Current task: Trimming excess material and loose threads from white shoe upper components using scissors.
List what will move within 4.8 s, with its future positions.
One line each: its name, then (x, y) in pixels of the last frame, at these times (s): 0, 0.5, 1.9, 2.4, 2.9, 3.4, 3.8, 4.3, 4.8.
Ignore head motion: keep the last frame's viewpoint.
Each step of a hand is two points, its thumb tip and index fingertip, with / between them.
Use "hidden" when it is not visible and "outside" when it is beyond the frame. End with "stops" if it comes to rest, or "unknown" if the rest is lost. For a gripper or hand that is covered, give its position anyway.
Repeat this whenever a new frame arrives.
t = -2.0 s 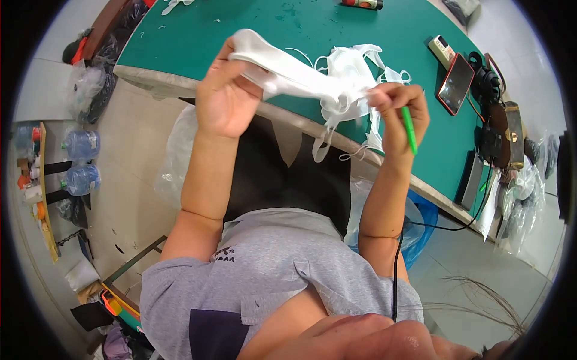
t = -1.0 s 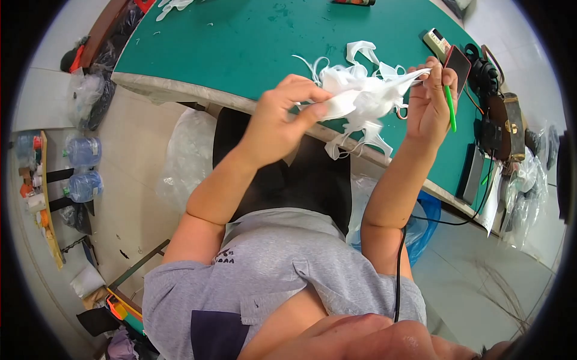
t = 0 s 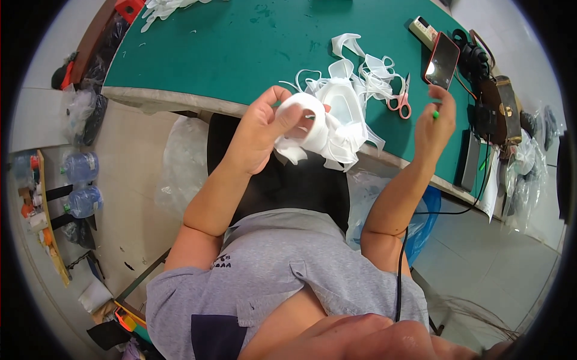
green-handled pick tool: (435, 114) (427, 121) (393, 140) (379, 109) (393, 105) (390, 139) (388, 138) (388, 138) (392, 143)
pink-handled scissors: (402, 99) (420, 110) (362, 125) (351, 95) (371, 89) (361, 111) stops
white molded rubber piece: (305, 124) (306, 137) (303, 133) (304, 121) (297, 117) stops
left hand: (297, 104)/(295, 105) (306, 121)/(319, 108) (303, 118)/(314, 108) (299, 91)/(315, 90) (313, 78)/(323, 93) (323, 87)/(330, 99) (325, 89)/(333, 102) (330, 85)/(331, 102) (329, 87)/(325, 107)
right hand: (436, 89)/(439, 89) (419, 118)/(428, 111) (370, 139)/(362, 116) (339, 109)/(347, 85) (386, 95)/(384, 74) (372, 112)/(370, 92) (370, 112)/(368, 93) (374, 109)/(371, 89) (374, 114)/(373, 92)

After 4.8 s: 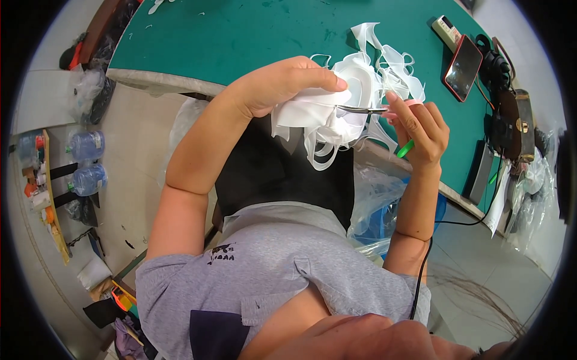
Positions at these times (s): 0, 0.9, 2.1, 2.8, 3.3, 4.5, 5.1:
green-handled pick tool: (406, 148) (402, 146) (400, 147) (399, 146) (403, 126) (403, 139) (441, 195)
pink-handled scissors: (379, 111) (377, 109) (376, 110) (375, 109) (388, 94) (377, 113) (437, 152)
white molded rubber piece: (308, 111) (310, 111) (309, 113) (309, 112) (326, 103) (329, 107) (349, 116)
left hand: (343, 80)/(338, 102) (347, 82)/(342, 102) (353, 86)/(346, 104) (349, 84)/(342, 103) (362, 83)/(350, 97) (347, 116)/(346, 109) (357, 120)/(357, 123)
right hand: (390, 114)/(391, 91) (387, 112)/(389, 91) (387, 109)/(389, 92) (389, 108)/(389, 91) (359, 111)/(372, 93) (365, 129)/(378, 105) (416, 151)/(436, 132)

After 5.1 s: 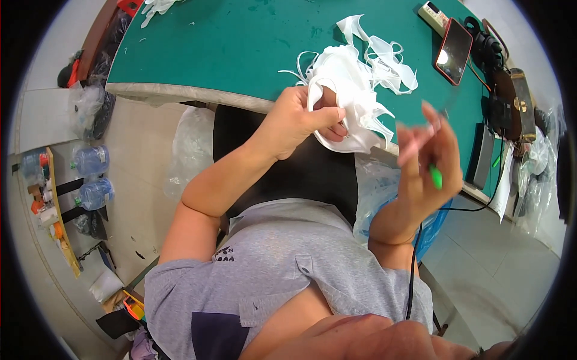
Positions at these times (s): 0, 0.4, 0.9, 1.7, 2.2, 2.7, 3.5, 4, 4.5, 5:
green-handled pick tool: (435, 176) (375, 194) (372, 186) (367, 183) (368, 183) (379, 185) (392, 112) (359, 172) (364, 167) (362, 165)
pink-handled scissors: (426, 133) (361, 157) (360, 150) (358, 146) (359, 146) (359, 153) (372, 95) (346, 147) (356, 140) (355, 136)
white molded rubber piece: (334, 108) (332, 100) (326, 99) (326, 99) (327, 99) (327, 98) (314, 94) (325, 88) (330, 92) (329, 92)
left hand: (342, 111)/(342, 114) (348, 115)/(342, 117) (344, 111)/(340, 115) (344, 115)/(341, 118) (347, 115)/(343, 118) (342, 115)/(337, 114) (329, 114)/(324, 109) (339, 108)/(333, 99) (343, 117)/(339, 106) (343, 117)/(338, 104)
right hand: (404, 134)/(422, 113) (355, 174)/(363, 153) (356, 166)/(363, 146) (351, 162)/(359, 140) (351, 160)/(359, 138) (349, 169)/(356, 149) (350, 105)/(360, 85) (331, 163)/(336, 149) (348, 157)/(349, 142) (350, 153)/(351, 138)

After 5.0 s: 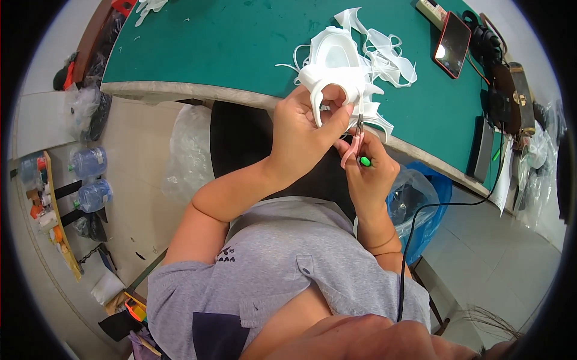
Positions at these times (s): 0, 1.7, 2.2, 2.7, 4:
green-handled pick tool: (365, 161) (368, 165) (366, 164) (367, 159) (367, 149)
pink-handled scissors: (359, 131) (350, 143) (347, 145) (349, 138) (348, 131)
white molded rubber piece: (334, 85) (323, 107) (317, 114) (319, 100) (317, 99)
left hand: (347, 111)/(343, 97) (329, 131)/(329, 114) (320, 137)/(327, 123) (336, 118)/(334, 99) (331, 115)/(331, 96)
right hand: (354, 149)/(354, 133) (334, 160)/(343, 147) (329, 165)/(339, 151) (328, 157)/(338, 143) (324, 153)/(327, 143)

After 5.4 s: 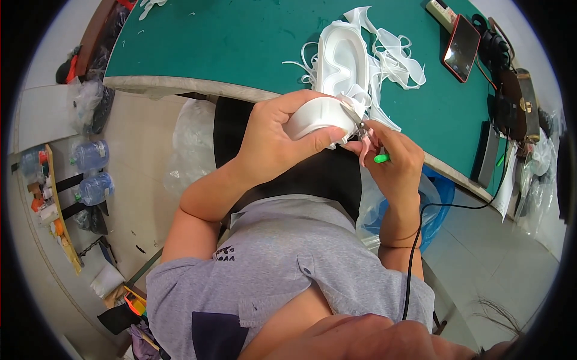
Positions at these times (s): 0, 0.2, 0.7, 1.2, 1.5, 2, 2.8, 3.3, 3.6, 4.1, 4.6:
green-handled pick tool: (381, 158) (380, 159) (413, 132) (422, 88) (435, 104) (366, 200) (350, 190) (410, 95) (374, 76) (413, 30) (374, 72)
pink-handled scissors: (362, 129) (363, 128) (409, 109) (406, 82) (416, 92) (419, 97) stops
white molded rubber piece: (319, 119) (319, 119) (323, 124) (321, 125) (314, 129) (345, 193) hidden hidden hidden hidden hidden
white molded rubber piece with ragged excess: (343, 59) (343, 59) (343, 59) (343, 59) (343, 59) (343, 59) (315, 53) (319, 67) (317, 80) (338, 91) (323, 72)
left hand: (339, 134)/(338, 107) (337, 135)/(336, 109) (342, 138)/(342, 114) (332, 132)/(333, 115) (304, 96)/(324, 108) (311, 114)/(326, 98) (259, 34)/(293, 23) (291, 54)/(319, 47) (304, 66)/(319, 61) (306, 61)/(329, 58) (299, 57)/(318, 44)
right hand: (361, 142)/(368, 123) (362, 142)/(367, 123) (369, 117)/(384, 103) (389, 82)/(412, 84) (412, 99)/(432, 93) (350, 209)/(355, 195) (340, 190)/(340, 183) (384, 77)/(387, 67) (341, 68)/(357, 64) (402, 16)/(379, 7) (363, 70)/(371, 80)

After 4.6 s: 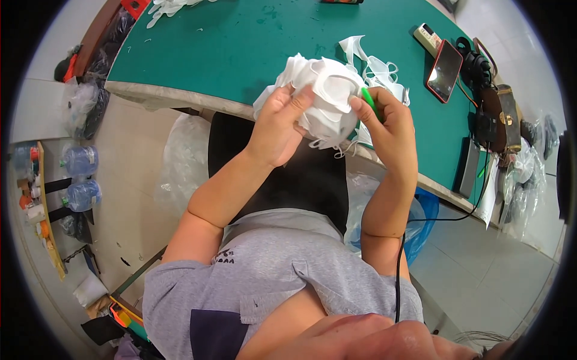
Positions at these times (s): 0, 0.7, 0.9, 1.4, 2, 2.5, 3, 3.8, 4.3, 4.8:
green-handled pick tool: (368, 99) (367, 106) (359, 114) (391, 87) (474, 113) (481, 117) (396, 108) (349, 125) (451, 99) (423, 97)
white molded rubber piece with ragged excess: (323, 97) (309, 82) (304, 85) (319, 89) (286, 61) (212, 67) (301, 81) (280, 82) (306, 82) (322, 123)
thin white scrap strip: hidden hidden hidden hidden (432, 88) (436, 99) (444, 118) stops
left hand: (308, 84)/(322, 73) (321, 96)/(323, 83) (327, 104)/(323, 85) (324, 107)/(321, 88) (240, 58)/(253, 41) (185, 70)/(199, 47) (280, 75)/(289, 59) (289, 86)/(287, 70) (274, 83)/(281, 63) (288, 91)/(333, 110)
right hand: (359, 97)/(364, 105) (343, 95)/(349, 87) (344, 99)/(347, 93) (367, 78)/(366, 76) (468, 98)/(460, 99) (476, 98)/(473, 101) (418, 97)/(369, 102) (315, 103)/(318, 97) (429, 74)/(425, 72) (403, 88)/(394, 80)

